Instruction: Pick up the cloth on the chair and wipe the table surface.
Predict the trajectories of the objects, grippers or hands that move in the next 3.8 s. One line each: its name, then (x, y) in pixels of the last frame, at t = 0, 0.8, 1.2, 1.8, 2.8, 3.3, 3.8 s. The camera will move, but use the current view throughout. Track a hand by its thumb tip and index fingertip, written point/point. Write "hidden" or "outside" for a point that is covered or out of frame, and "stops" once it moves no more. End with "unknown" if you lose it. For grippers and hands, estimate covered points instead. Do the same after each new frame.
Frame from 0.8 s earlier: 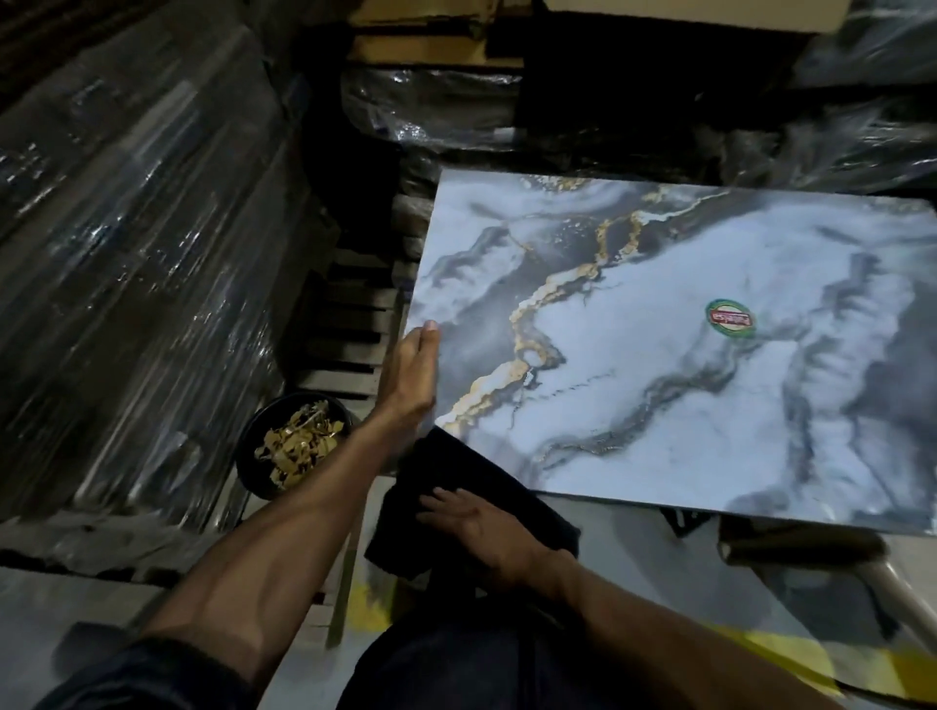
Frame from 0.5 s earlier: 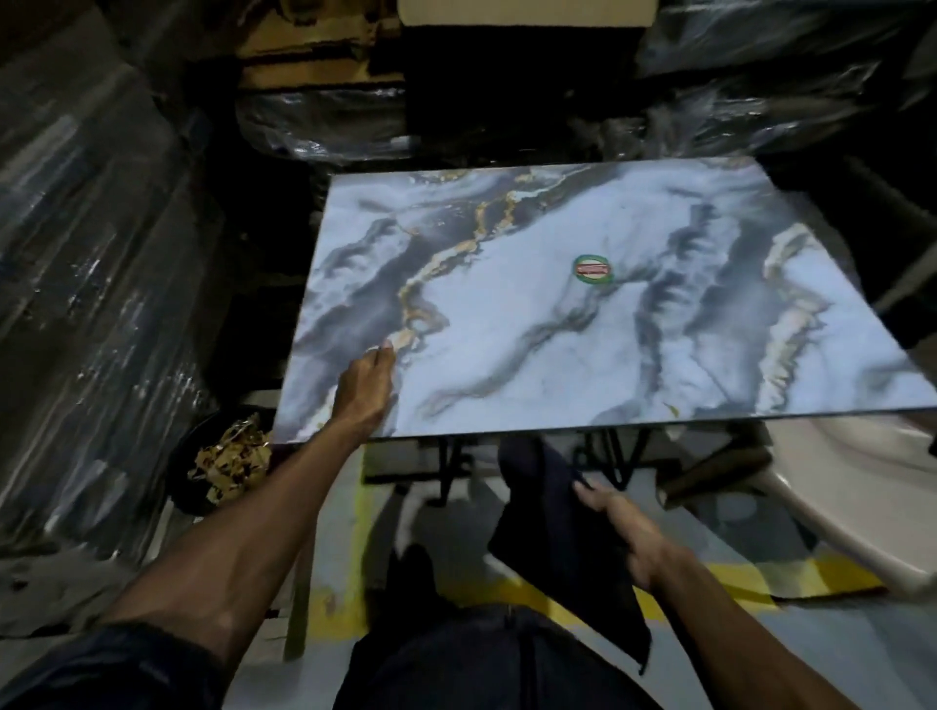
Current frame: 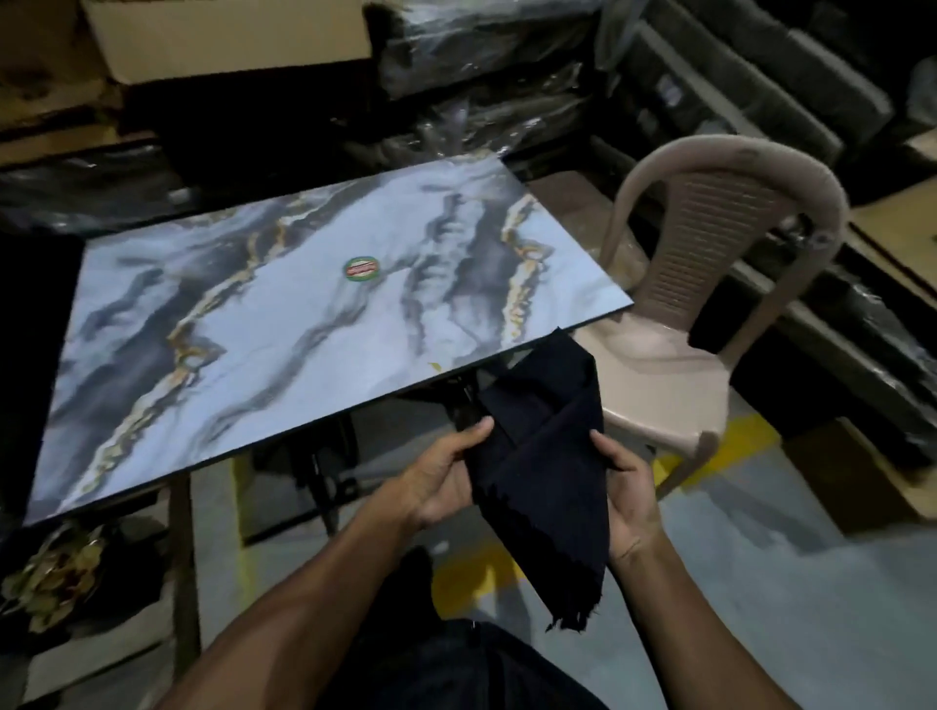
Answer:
black cloth: (545, 471) (706, 300) (751, 257) (781, 230) (730, 277) (715, 344) (656, 380)
left hand: (496, 425)/(521, 428) (685, 264)/(677, 254) (736, 220)/(728, 214) (777, 230)/(717, 200) (706, 271)/(708, 261) (701, 342)/(693, 338) (637, 383)/(633, 374)
right hand: (575, 437)/(534, 424) (769, 298)/(758, 297) (781, 239)/(779, 230) (802, 179)/(792, 171) (739, 277)/(745, 268) (733, 353)/(722, 339) (668, 386)/(673, 378)

